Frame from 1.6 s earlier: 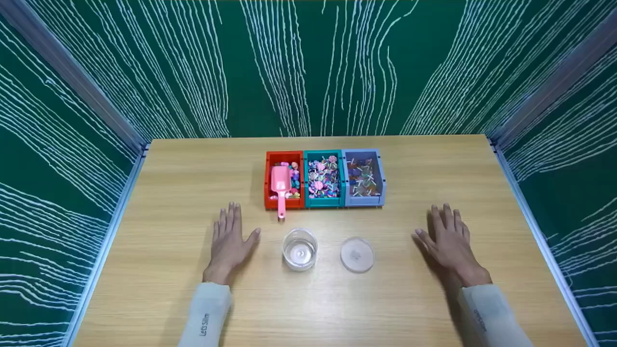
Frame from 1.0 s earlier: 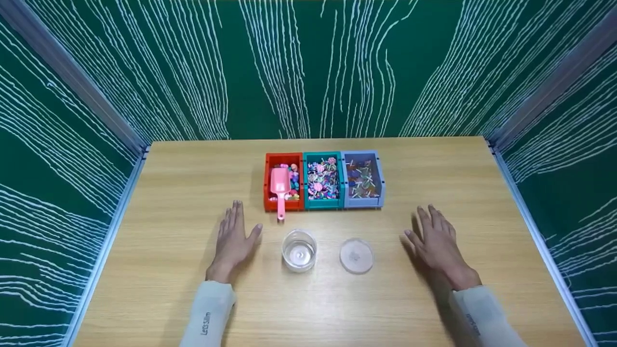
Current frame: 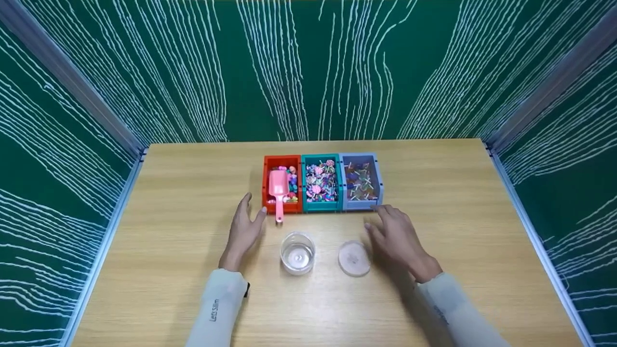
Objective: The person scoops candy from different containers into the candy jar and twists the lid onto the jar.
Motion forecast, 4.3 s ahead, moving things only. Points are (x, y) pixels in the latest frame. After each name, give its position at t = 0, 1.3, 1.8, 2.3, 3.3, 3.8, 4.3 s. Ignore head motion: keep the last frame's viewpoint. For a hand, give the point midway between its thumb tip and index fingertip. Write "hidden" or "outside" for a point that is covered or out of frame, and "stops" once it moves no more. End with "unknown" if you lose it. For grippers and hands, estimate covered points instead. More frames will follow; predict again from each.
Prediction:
left hand: (270, 198) (280, 190) stops
right hand: (381, 212) (333, 208) (322, 209) (311, 208) (297, 213) (293, 216) (290, 213)

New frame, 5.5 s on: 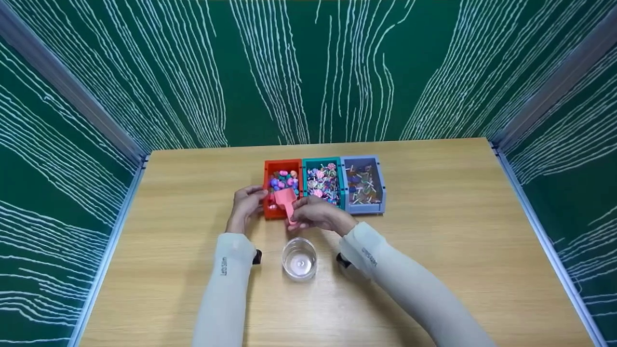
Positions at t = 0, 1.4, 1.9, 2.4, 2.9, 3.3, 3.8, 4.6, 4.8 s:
right hand: (303, 212) (299, 209) (299, 215) (298, 213) (297, 201) (297, 202) (295, 200) (299, 195) (299, 195)

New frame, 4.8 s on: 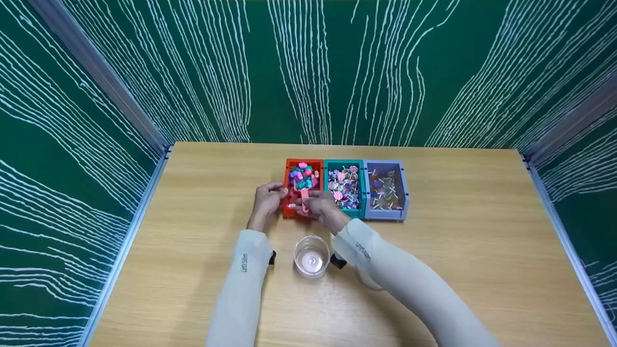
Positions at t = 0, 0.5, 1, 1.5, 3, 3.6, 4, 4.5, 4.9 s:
pink plastic scoop: (305, 188) (305, 188) (307, 189) (308, 192) (322, 234) (325, 250) (326, 254) (324, 254) (322, 250)
right hand: (319, 196) (319, 199) (322, 201) (323, 205) (347, 251) (353, 265) (357, 264) (350, 264) (351, 260)

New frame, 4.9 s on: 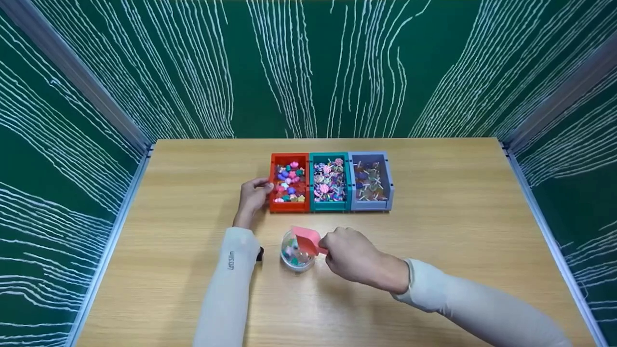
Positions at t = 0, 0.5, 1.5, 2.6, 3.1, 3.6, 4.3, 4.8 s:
pink plastic scoop: (308, 243) (308, 208) (295, 198) (288, 187) (287, 185) stops
right hand: (338, 251) (335, 224) (311, 206) (301, 195) stops

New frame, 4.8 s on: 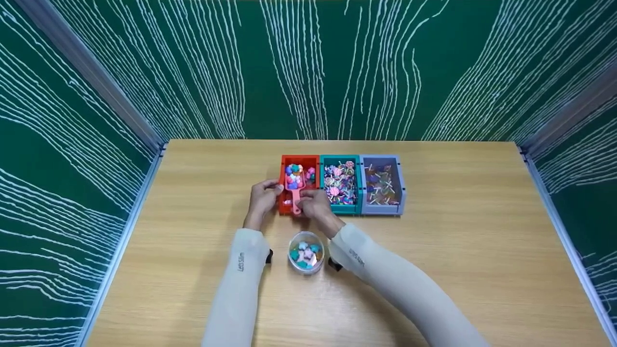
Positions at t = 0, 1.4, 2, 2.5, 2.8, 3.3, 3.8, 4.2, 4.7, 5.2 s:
pink plastic scoop: (295, 183) (304, 196) (312, 206) (320, 226) (322, 243) (324, 253) (323, 253) (322, 245) (318, 205) (302, 204)
right hand: (312, 196) (324, 210) (336, 222) (348, 242) (353, 257) (357, 262) (351, 259) (352, 249) (339, 215) (321, 204)

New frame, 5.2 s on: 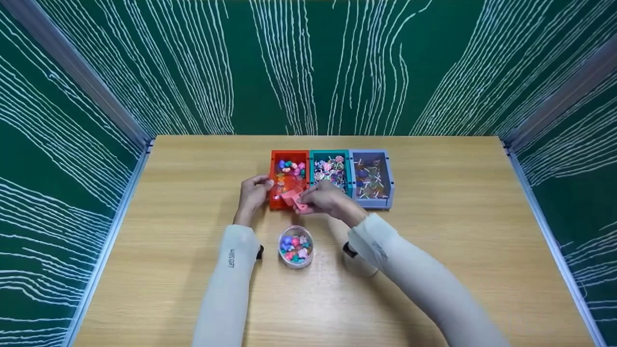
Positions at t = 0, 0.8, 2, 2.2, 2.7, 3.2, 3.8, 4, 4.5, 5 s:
pink plastic scoop: (292, 199) (287, 186) (289, 181) (289, 180) (300, 182) (307, 197) (314, 235) (312, 243) (315, 244) (322, 219)
right hand: (311, 199) (302, 192) (306, 193) (308, 193) (320, 198) (332, 213) (347, 246) (348, 251) (346, 247) (357, 226)

